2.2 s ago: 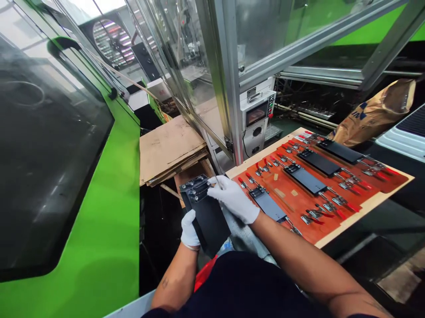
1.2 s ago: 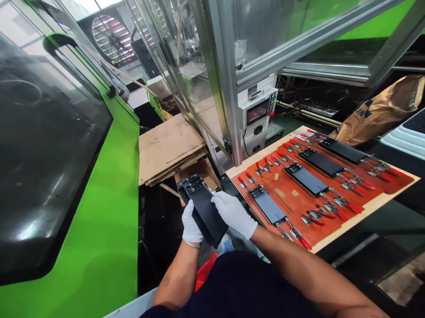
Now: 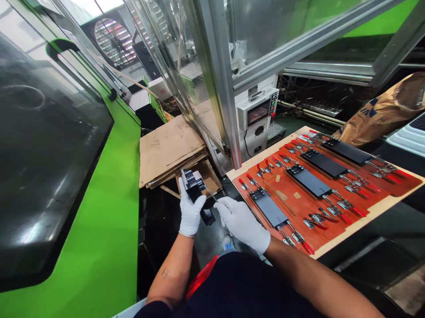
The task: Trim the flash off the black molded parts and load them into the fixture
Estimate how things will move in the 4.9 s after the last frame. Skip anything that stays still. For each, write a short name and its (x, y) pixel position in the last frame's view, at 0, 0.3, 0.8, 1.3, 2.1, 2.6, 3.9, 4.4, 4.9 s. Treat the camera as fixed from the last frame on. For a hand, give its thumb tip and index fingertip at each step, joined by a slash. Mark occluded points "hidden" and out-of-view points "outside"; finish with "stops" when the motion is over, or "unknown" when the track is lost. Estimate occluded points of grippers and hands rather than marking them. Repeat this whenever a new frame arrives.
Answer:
black molded plastic part: (197, 193) (198, 185) (191, 186) (194, 185) (179, 189) (178, 186) (175, 188) (173, 191) (180, 187)
thin metal trimming tool: (214, 199) (214, 193) (226, 191) (216, 197) (214, 200) (217, 196) (211, 213) (218, 206) (206, 225)
left hand: (204, 194)/(183, 176) (208, 191)/(182, 171) (204, 194)/(175, 176) (207, 196)/(178, 175) (151, 183)/(171, 164) (147, 184)/(168, 161) (145, 183)/(167, 161) (141, 188)/(161, 163) (148, 183)/(168, 161)
right hand: (217, 203)/(220, 215) (221, 201)/(223, 214) (232, 199)/(235, 209) (224, 207)/(233, 220) (224, 207)/(217, 215) (225, 203)/(217, 207) (227, 214)/(221, 219) (228, 214)/(219, 219) (218, 230)/(215, 236)

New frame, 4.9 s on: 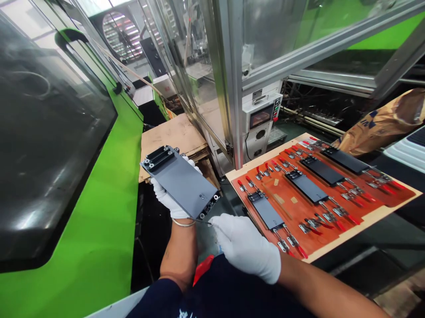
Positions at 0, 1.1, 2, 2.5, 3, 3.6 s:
black molded plastic part: (181, 182) (180, 180) (189, 187) (190, 189) (194, 189) (199, 189)
thin metal trimming tool: (205, 222) (204, 219) (209, 210) (207, 206) (208, 213) (207, 212)
left hand: (151, 176)/(171, 156) (150, 170)/(172, 153) (173, 175)/(192, 170) (175, 176)/(191, 173) unknown
right hand: (216, 227)/(213, 233) (219, 219)/(211, 219) (228, 213)/(217, 215) (227, 211)/(215, 214) (228, 212)/(217, 216) (225, 215)/(215, 217)

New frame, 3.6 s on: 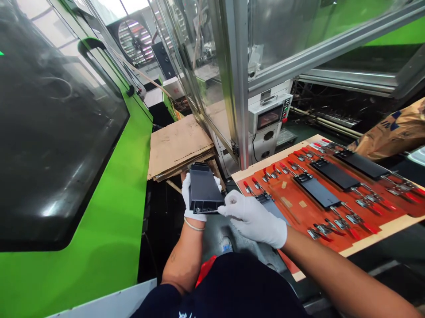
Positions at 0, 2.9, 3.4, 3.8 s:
black molded plastic part: (204, 187) hidden (195, 189) (189, 187)
thin metal trimming tool: (211, 210) (215, 219) (230, 191) (219, 218)
right hand: (229, 213)/(219, 215) (230, 216)/(226, 221) (235, 197)/(225, 196) (226, 224)/(215, 224)

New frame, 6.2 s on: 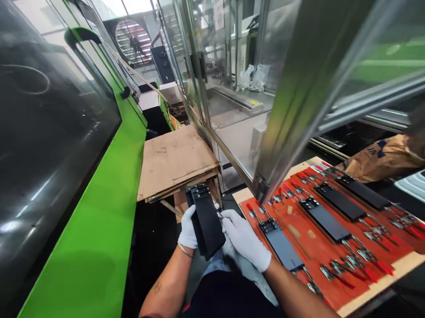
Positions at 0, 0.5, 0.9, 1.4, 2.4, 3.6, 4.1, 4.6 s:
black molded plastic part: (206, 221) (220, 234) (221, 227) (218, 222) (220, 223) (227, 223) (223, 219) (221, 226)
thin metal trimming tool: (218, 213) (252, 249) (254, 248) (232, 244) (240, 257) (239, 250) (242, 267) (238, 272)
left hand: (193, 207)/(209, 203) (197, 210)/(223, 203) (199, 204)/(227, 200) (196, 200)/(221, 194) (204, 199)/(221, 206) (211, 199)/(229, 208) (217, 198)/(219, 201) (219, 206)/(216, 203)
right hand: (224, 219)/(221, 224) (239, 262)/(246, 259) (248, 263)/(248, 257) (233, 264)/(235, 248) (265, 260)/(249, 261) (257, 261)/(244, 265) (264, 263)/(257, 273) (263, 268)/(250, 276)

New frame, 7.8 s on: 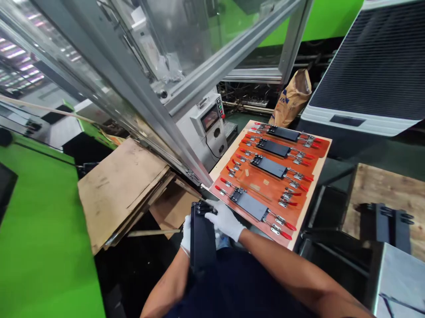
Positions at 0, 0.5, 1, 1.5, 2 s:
black molded plastic part: (203, 237) (196, 226) (189, 221) (182, 210) (180, 208)
thin metal trimming tool: (208, 206) (193, 206) (186, 202) (188, 205) (207, 209)
left hand: (193, 217)/(208, 219) (190, 211)/(196, 215) (183, 206)/(190, 211) (182, 204)/(170, 191) (180, 205)/(176, 196)
right hand: (206, 214)/(203, 206) (196, 210)/(195, 214) (192, 210)/(190, 214) (194, 216)/(191, 221) (209, 221)/(208, 225)

